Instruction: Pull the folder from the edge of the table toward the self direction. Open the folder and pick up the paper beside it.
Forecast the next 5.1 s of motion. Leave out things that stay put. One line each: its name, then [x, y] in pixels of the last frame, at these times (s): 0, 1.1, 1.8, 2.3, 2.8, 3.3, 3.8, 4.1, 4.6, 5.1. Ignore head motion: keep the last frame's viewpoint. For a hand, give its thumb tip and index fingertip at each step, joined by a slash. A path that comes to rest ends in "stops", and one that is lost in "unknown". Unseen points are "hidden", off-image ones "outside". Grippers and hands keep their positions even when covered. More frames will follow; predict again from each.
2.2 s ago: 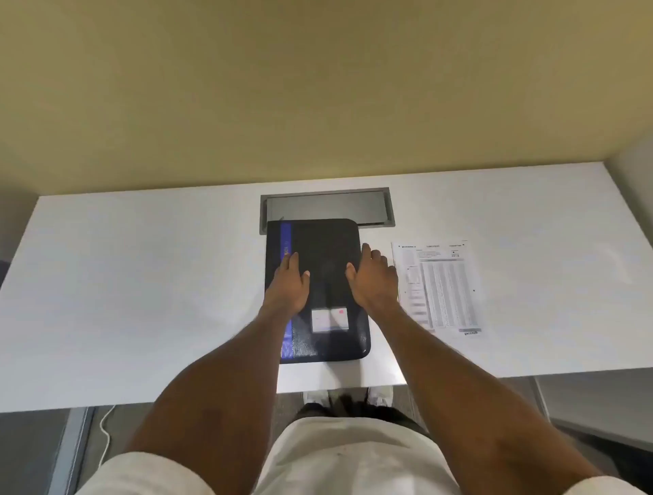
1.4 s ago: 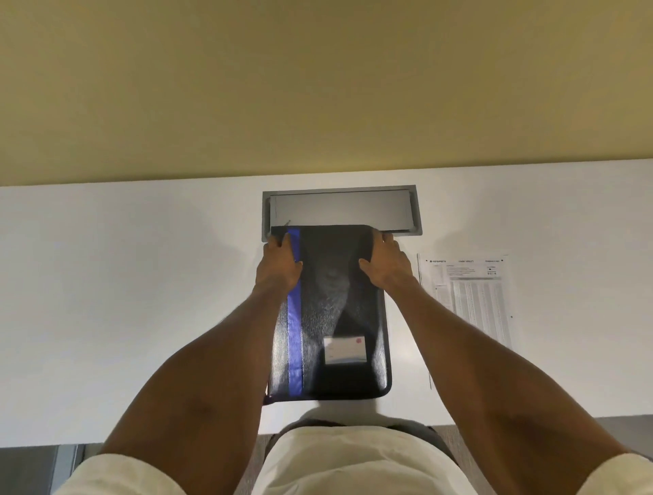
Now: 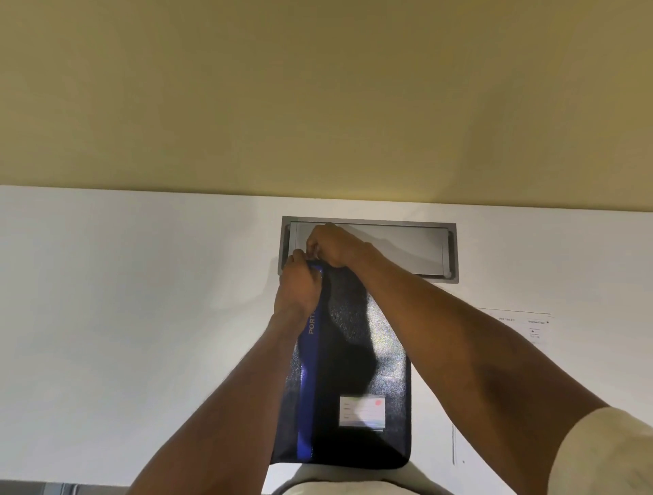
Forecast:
black zip folder with blue stripe: [347, 360] [346, 365] [346, 363] [346, 363] [347, 365] [348, 370] [346, 370] [347, 370] [346, 368] [345, 375]
left hand: [312, 267]/[307, 260] [314, 269]/[311, 261] [304, 269]/[302, 265] [320, 269]/[301, 262] [320, 268]/[298, 261] [357, 331]/[347, 292] [386, 474]/[392, 402] [385, 475]/[386, 404] [384, 475]/[383, 413] [381, 483]/[383, 418]
right hand: [325, 255]/[312, 257] [317, 259]/[307, 259] [361, 261]/[359, 261] [413, 280]/[414, 284] [418, 342]/[413, 344] [418, 366]/[413, 369] [424, 361]/[415, 362] [424, 386]/[417, 391] [411, 481]/[407, 466] outside

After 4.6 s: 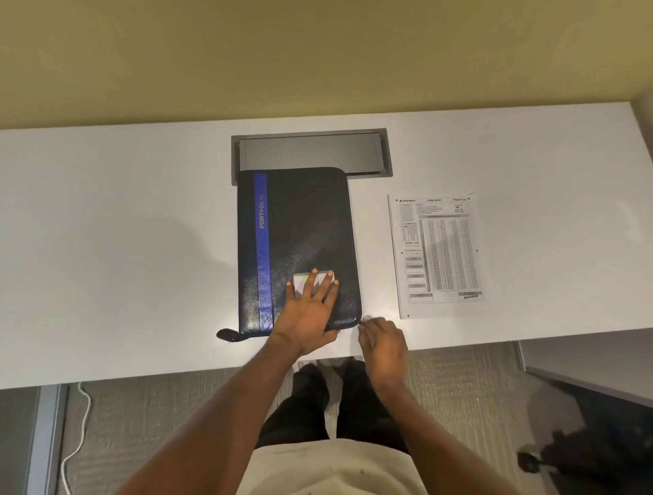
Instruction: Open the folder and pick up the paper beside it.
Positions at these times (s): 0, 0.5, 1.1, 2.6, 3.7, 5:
black zip folder with blue stripe: [298, 248] [297, 248] [297, 244] [227, 260] stops
left hand: [339, 328]/[333, 280] [335, 331]/[333, 280] [336, 325]/[331, 280] [128, 349]/[73, 352] [176, 315]/[148, 301] [422, 254]/[395, 241]
right hand: [364, 334]/[360, 324] [298, 367]/[298, 365] [269, 362]/[269, 352] [321, 310]/[321, 274] [323, 309]/[329, 272] [470, 255]/[480, 245]

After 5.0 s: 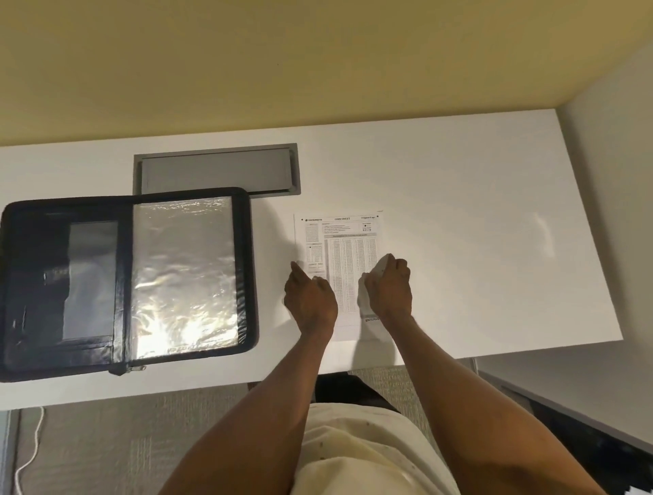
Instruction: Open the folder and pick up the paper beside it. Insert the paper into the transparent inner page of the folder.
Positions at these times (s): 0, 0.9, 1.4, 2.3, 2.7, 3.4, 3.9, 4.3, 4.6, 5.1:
stack of printed paper sheets: [341, 275] [342, 276] [339, 260] [334, 252] [336, 252] [238, 253] [222, 220] [210, 194] [203, 171] [168, 140]
left hand: [318, 278]/[293, 265] [305, 275]/[309, 264] [288, 253]/[295, 243] [304, 259]/[301, 240] [305, 263]/[301, 245] [209, 274]/[216, 255] [134, 215]/[138, 207] [135, 204]/[142, 203] [139, 213]/[140, 212] [161, 212]/[158, 210]
right hand: [371, 278]/[385, 265] [373, 279]/[386, 275] [365, 255]/[360, 241] [358, 260]/[356, 252] [358, 262]/[356, 252] [266, 261]/[265, 250] [239, 222]/[240, 225] [225, 196]/[229, 203] [216, 173]/[227, 185] [183, 134]/[205, 155]

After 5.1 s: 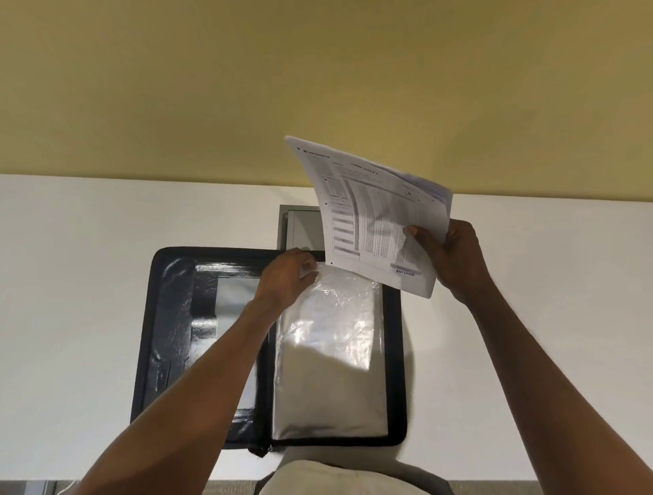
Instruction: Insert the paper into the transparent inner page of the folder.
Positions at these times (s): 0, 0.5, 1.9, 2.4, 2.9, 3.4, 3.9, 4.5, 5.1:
stack of printed paper sheets: [377, 220] [338, 221] [309, 212] [317, 206] [328, 198] [331, 197] [312, 220] [300, 215] [306, 213]
left hand: [316, 276]/[313, 272] [314, 287]/[320, 278] [342, 289]/[349, 281] [289, 279]/[295, 265] [289, 273]/[294, 269] [307, 276]/[307, 273] [311, 284]/[316, 278] [367, 288]/[366, 290] [366, 318]/[369, 309]
right hand: [413, 225]/[419, 244] [377, 212]/[395, 226] [334, 208]/[333, 198] [353, 198]/[356, 200] [365, 184]/[373, 193] [371, 189]/[374, 200] [342, 203]/[358, 215] [332, 207]/[328, 199] [331, 211]/[335, 202]

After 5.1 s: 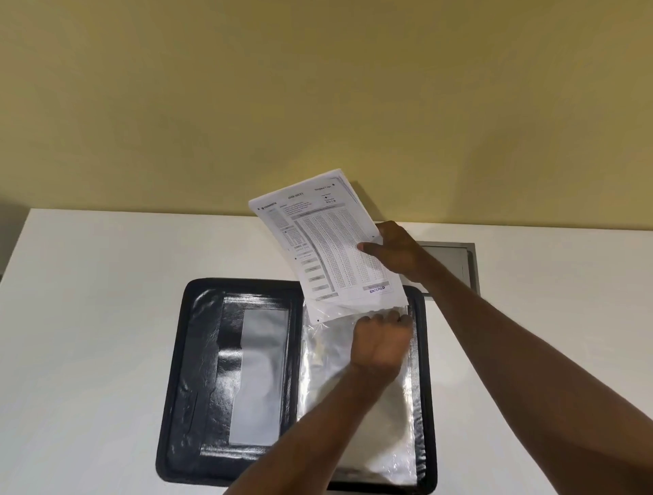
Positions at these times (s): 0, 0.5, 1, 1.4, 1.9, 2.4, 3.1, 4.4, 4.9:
stack of printed paper sheets: [331, 248] [333, 252] [346, 262] [353, 292] [352, 312] [353, 320] [358, 372] [357, 380] [357, 396]
left hand: [392, 355]/[394, 346] [387, 333]/[398, 328] [390, 310]/[398, 314] [391, 316]/[398, 320] [396, 311]/[400, 314] [405, 307]/[406, 311] [401, 309]/[406, 308] [342, 297]/[343, 297] [340, 304]/[341, 309]
right hand: [356, 246]/[359, 236] [362, 253]/[367, 245] [369, 270]/[368, 263] [379, 282]/[377, 271] [396, 291]/[399, 292] [396, 252]/[393, 248] [409, 299]/[400, 298] [405, 304]/[402, 306] [395, 324]/[396, 311]

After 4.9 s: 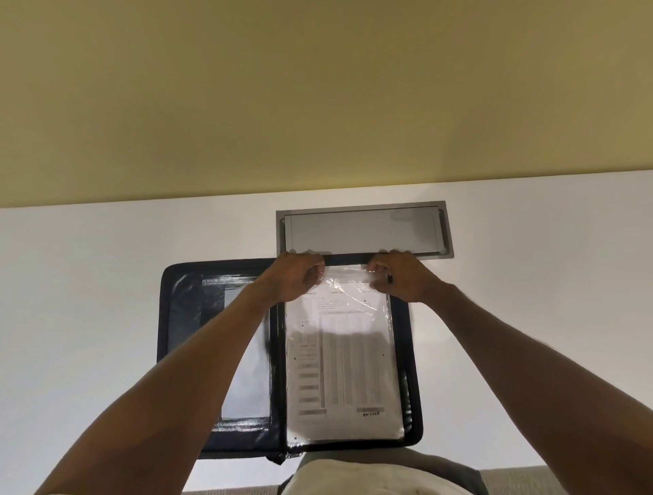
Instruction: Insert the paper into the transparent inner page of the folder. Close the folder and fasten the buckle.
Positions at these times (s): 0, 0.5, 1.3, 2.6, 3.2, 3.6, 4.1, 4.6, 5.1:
black zip folder with blue stripe: [281, 353] [281, 353] [281, 353] [304, 369] [337, 418] [397, 428] [394, 372] [387, 371] [392, 377]
stack of printed paper sheets: [341, 359] [342, 360] [364, 371] [364, 371] [364, 371] [364, 371] hidden hidden hidden
left hand: [317, 274]/[318, 278] [315, 270]/[319, 276] [301, 274]/[307, 243] [184, 351]/[174, 351] [247, 375]/[248, 370] [364, 384]/[370, 353] [394, 429]/[393, 386] [391, 432]/[391, 392] [335, 469]/[331, 456]
right hand: [372, 287]/[372, 274] [382, 268]/[386, 269] [359, 355]/[360, 321] [409, 419]/[417, 378] outside/[321, 434] [387, 472]/[386, 416] [453, 423]/[463, 385] [431, 432]/[453, 390] [378, 481]/[380, 477]

